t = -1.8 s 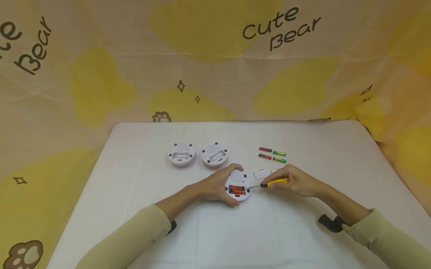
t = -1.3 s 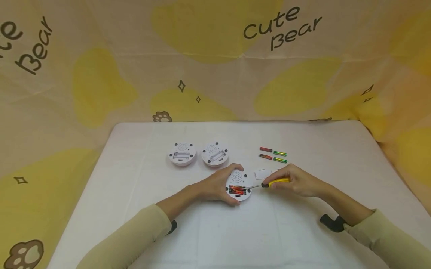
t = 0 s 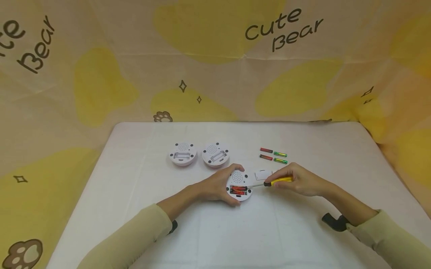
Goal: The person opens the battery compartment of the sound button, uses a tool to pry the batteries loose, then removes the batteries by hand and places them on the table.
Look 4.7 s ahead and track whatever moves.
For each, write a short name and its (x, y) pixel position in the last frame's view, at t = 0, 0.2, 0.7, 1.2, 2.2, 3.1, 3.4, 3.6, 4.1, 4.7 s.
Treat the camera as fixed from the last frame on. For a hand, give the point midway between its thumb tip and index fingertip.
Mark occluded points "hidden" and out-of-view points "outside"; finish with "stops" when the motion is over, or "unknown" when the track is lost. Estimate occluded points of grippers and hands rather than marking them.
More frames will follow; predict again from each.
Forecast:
yellow-handled screwdriver: (274, 182) (274, 182) (284, 167) (314, 150) (322, 158) stops
right hand: (267, 186) (268, 186) (279, 169) (309, 148) (316, 159) (310, 153) (277, 163) (258, 175) (241, 187) (238, 189)

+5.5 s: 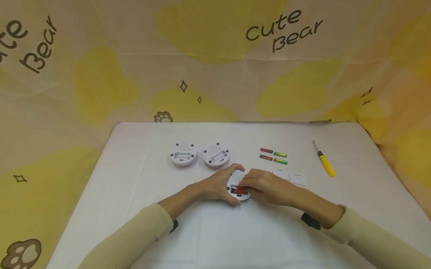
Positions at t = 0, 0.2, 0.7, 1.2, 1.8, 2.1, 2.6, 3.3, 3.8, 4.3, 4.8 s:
red and black battery: (241, 188) (245, 188) (259, 171) (287, 148) (296, 153) stops
right hand: (241, 191) (244, 191) (258, 176) (286, 152) (295, 155) (294, 157) (294, 158) (277, 159) (249, 177) (240, 186) (236, 190)

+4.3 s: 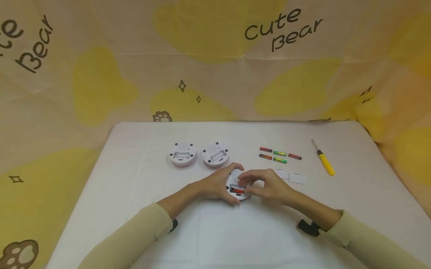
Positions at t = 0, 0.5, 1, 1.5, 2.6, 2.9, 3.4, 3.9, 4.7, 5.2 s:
round white sound button: (239, 185) (239, 185) (239, 185) (238, 185) (239, 185) (238, 185) (239, 185) (240, 184) (251, 165) (253, 153)
red and black battery: (237, 191) (237, 191) (238, 190) (238, 190) (250, 177) (271, 167) (292, 158) (295, 160) stops
left hand: (240, 187) (240, 187) (240, 188) (239, 188) (239, 187) (239, 187) (239, 187) (241, 186) (252, 164) (254, 149)
right hand: (239, 186) (235, 190) (234, 191) (232, 191) (249, 179) (268, 170) (288, 161) (290, 163) stops

